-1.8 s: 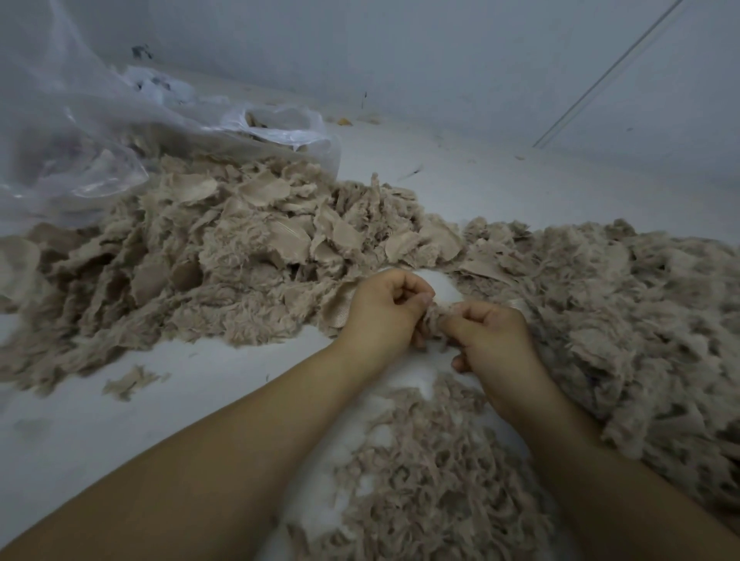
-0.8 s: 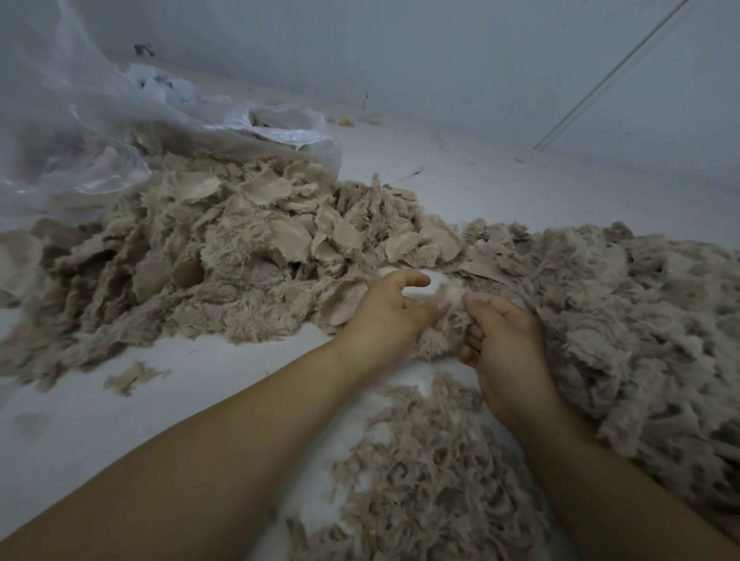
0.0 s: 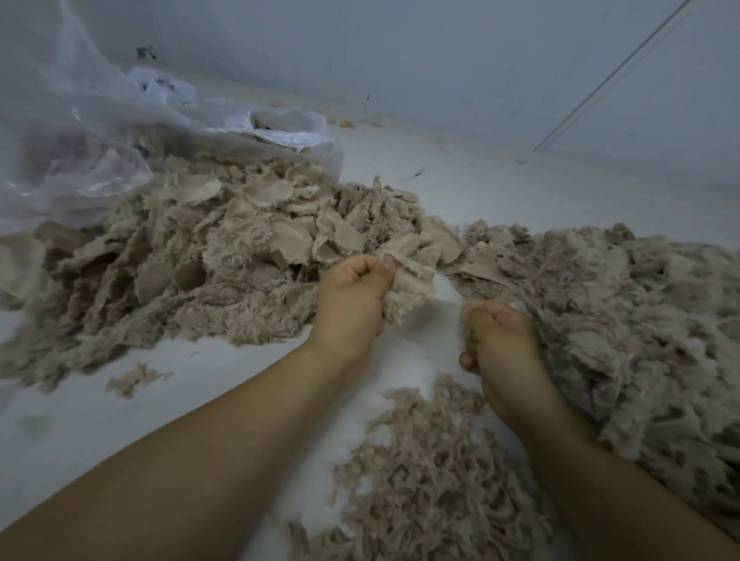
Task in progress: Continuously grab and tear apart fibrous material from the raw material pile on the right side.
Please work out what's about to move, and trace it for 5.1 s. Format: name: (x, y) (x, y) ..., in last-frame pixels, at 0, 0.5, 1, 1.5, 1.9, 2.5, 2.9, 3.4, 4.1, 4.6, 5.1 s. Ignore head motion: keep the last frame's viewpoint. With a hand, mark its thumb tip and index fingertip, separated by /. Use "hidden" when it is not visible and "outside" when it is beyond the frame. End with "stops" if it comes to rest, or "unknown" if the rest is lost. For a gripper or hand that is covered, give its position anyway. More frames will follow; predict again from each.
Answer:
beige fibrous piece: (407, 289) (427, 328) (393, 275) (431, 329) (449, 324) (438, 294) (436, 306) (445, 307) (379, 304) (336, 303) (336, 303)
left hand: (390, 261)/(396, 289) (429, 293)/(430, 313) (386, 261)/(401, 269) (423, 294)/(432, 307) (448, 349)/(435, 376) (421, 289)/(432, 314) (420, 288)/(422, 310) (438, 296)/(430, 299) (364, 273)/(368, 277) (482, 340)/(473, 321) (475, 352)/(470, 319)
right hand: (462, 306)/(453, 327) (455, 295)/(441, 323) (482, 283)/(455, 324) (447, 301)/(437, 322) (461, 297)/(445, 304) (461, 291)/(452, 316) (448, 302)/(442, 321) (450, 298)/(438, 314) (495, 295)/(483, 310) (504, 295)/(493, 310) (517, 295)/(510, 306)

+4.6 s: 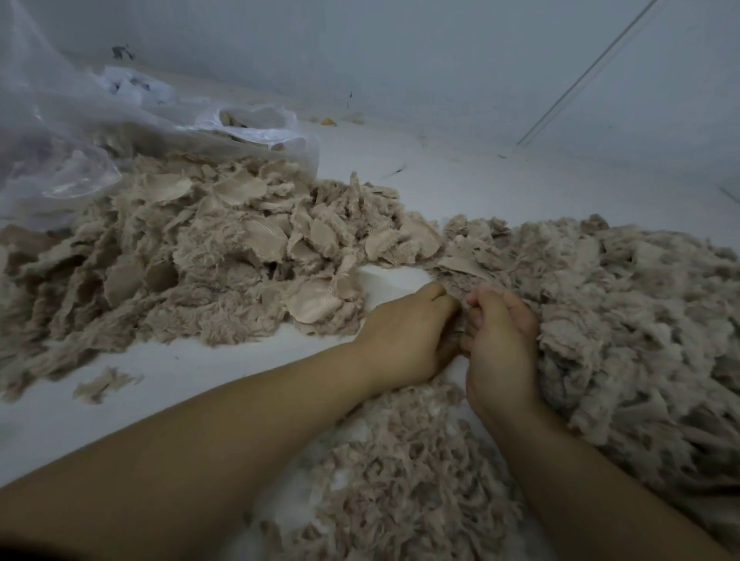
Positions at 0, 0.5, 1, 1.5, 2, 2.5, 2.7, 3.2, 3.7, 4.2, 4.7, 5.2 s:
beige fibrous piece: hidden (459, 332) (470, 331) (457, 379) (430, 334) (410, 324) (411, 320) (423, 339) (417, 339) (401, 337) (398, 345) (398, 339)
left hand: (459, 332)/(450, 314) (451, 345)/(446, 313) (442, 335)/(438, 337) (430, 395)/(437, 393) (411, 312)/(407, 329) (394, 310)/(401, 307) (395, 320)/(398, 318) (425, 313)/(424, 310) (419, 321)/(411, 331) (413, 304)/(417, 316) (411, 323)/(399, 332) (401, 305)/(389, 316)
right hand: (479, 287)/(468, 303) (492, 287)/(484, 298) (494, 286)/(482, 301) (491, 288)/(478, 294) (475, 292)/(460, 317) (442, 294)/(437, 334) (439, 290)/(440, 338) (435, 311)/(436, 339) (436, 291)/(423, 328) (419, 310)/(418, 334) (418, 312)/(411, 333) (432, 304)/(427, 331)

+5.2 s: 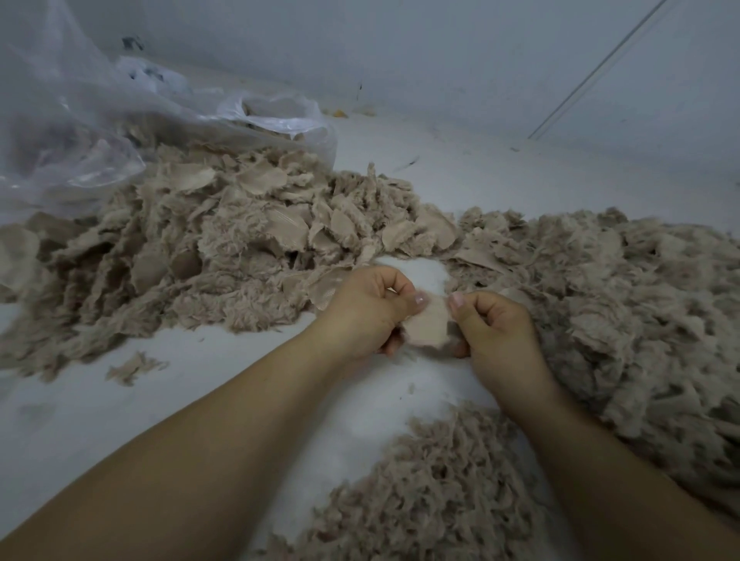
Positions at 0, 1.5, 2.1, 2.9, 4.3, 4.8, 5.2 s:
beige fibrous piece: (428, 324) (313, 283) stops
beige fibrous piece: hidden hidden (456, 313) (439, 318) (430, 318) (427, 319) (436, 309)
left hand: (421, 294)/(410, 305) (454, 325)/(464, 304) (429, 306)/(434, 312) (410, 316)/(400, 319) (422, 291)/(421, 307) (419, 289)/(417, 294) (426, 303)/(420, 298)
right hand: (452, 294)/(447, 320) (474, 298)/(482, 330) (475, 303)/(466, 288) (476, 303)/(467, 307) (428, 317)/(434, 323) (432, 311)/(426, 316) (453, 298)/(447, 319)

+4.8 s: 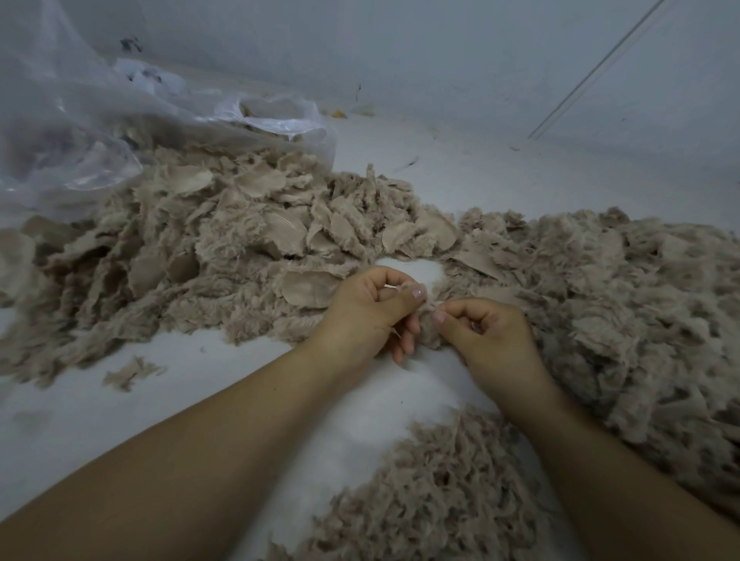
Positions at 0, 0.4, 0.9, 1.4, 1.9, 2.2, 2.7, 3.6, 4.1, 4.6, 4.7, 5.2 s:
beige fibrous piece: (428, 322) (437, 312) (437, 310) (446, 310) (423, 288) (343, 238) (343, 238) (343, 238) (343, 238) hidden hidden hidden
beige fibrous piece: hidden hidden hidden hidden hidden (457, 325) (431, 284) (444, 323) (438, 315) (374, 217) (340, 240) (340, 240)
left hand: (420, 291)/(418, 296) (427, 306)/(420, 301) (439, 298)/(424, 312) (440, 318)/(425, 337) (411, 283)/(412, 303) (450, 326)/(430, 318) (409, 289)/(411, 300) (449, 301)/(424, 323) (418, 280)/(417, 318) (386, 239)/(391, 261) (412, 271)/(400, 260) (419, 306)/(428, 309)
right hand: (433, 314)/(427, 319) (454, 300)/(448, 321) (448, 295)/(440, 321) (465, 285)/(451, 318) (467, 281)/(457, 322) (477, 277)/(456, 312) (459, 286)/(443, 307) (445, 294)/(434, 325) (451, 287)/(431, 316) (472, 285)/(458, 309) (466, 290)/(449, 300) (467, 295)/(451, 289)

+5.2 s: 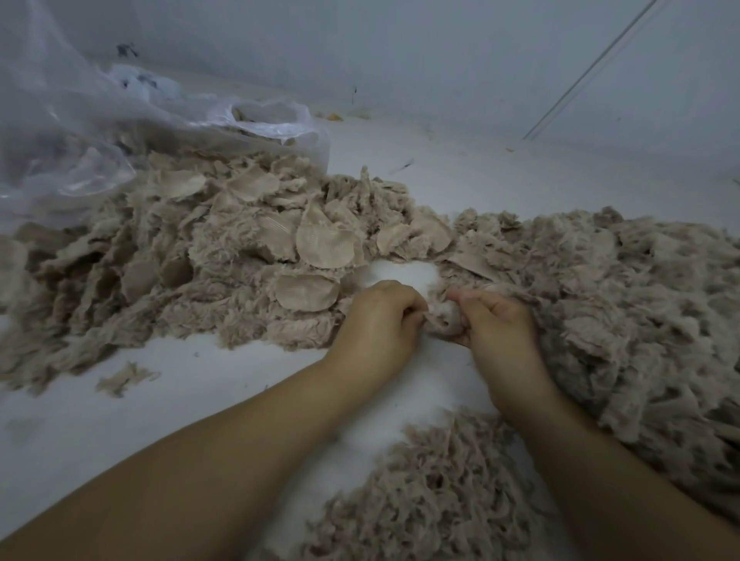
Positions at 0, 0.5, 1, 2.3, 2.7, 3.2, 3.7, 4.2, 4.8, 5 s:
beige fibrous piece: (443, 316) (439, 301) (437, 311) (413, 286) (428, 301) (311, 232) stops
beige fibrous piece: hidden hidden hidden hidden hidden hidden (466, 304) (462, 305) (443, 305) (430, 317)
left hand: (413, 308)/(422, 311) (424, 298)/(421, 304) (435, 316)/(427, 285) (398, 282)/(400, 290) (397, 272)/(411, 302) (393, 278)/(393, 256) (471, 307)/(458, 305) (442, 308)/(441, 279) (431, 313)/(433, 319) (421, 308)/(427, 313)
right hand: (461, 296)/(446, 290) (438, 286)/(448, 328) (453, 304)/(448, 324) (437, 298)/(430, 320) (443, 295)/(439, 325) (483, 277)/(477, 315) (494, 278)/(475, 307) (498, 279)/(476, 304) (457, 302)/(444, 286) (433, 311)/(430, 317)

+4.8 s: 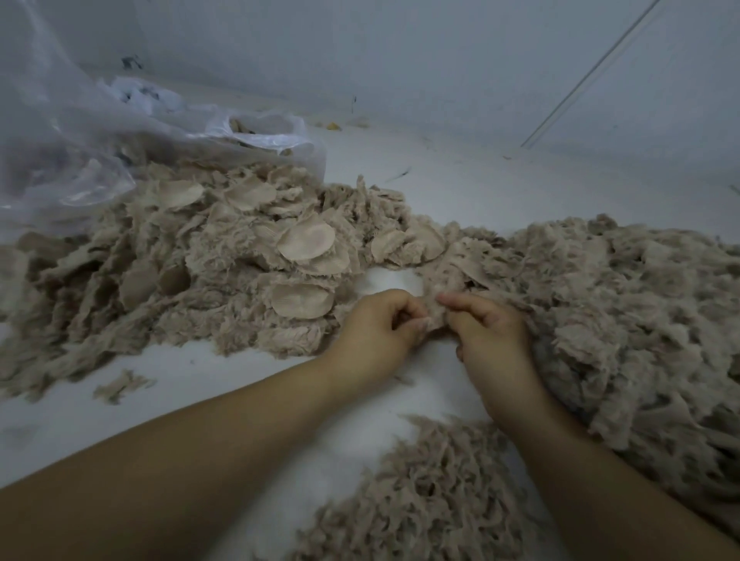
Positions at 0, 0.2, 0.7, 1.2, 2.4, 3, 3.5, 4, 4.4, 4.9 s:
beige fibrous piece: (436, 312) (423, 324) (421, 319) (414, 312) (408, 320) (425, 329) (417, 332) (417, 337) (418, 355) (405, 329)
left hand: (424, 320)/(426, 326) (414, 315)/(419, 320) (408, 303)/(401, 308) (400, 299)/(393, 323) (399, 311)/(395, 312) (421, 299)/(403, 323) (416, 295)/(404, 315) (414, 299)/(410, 318) (420, 322)/(413, 335) (394, 291)/(398, 313)
right hand: (450, 309)/(437, 293) (427, 318)/(423, 324) (427, 319)/(430, 331) (426, 321)/(438, 343) (422, 316)/(419, 333) (428, 300)/(423, 329) (422, 308)/(425, 336) (428, 308)/(426, 340) (434, 301)/(427, 322) (407, 315)/(420, 340)

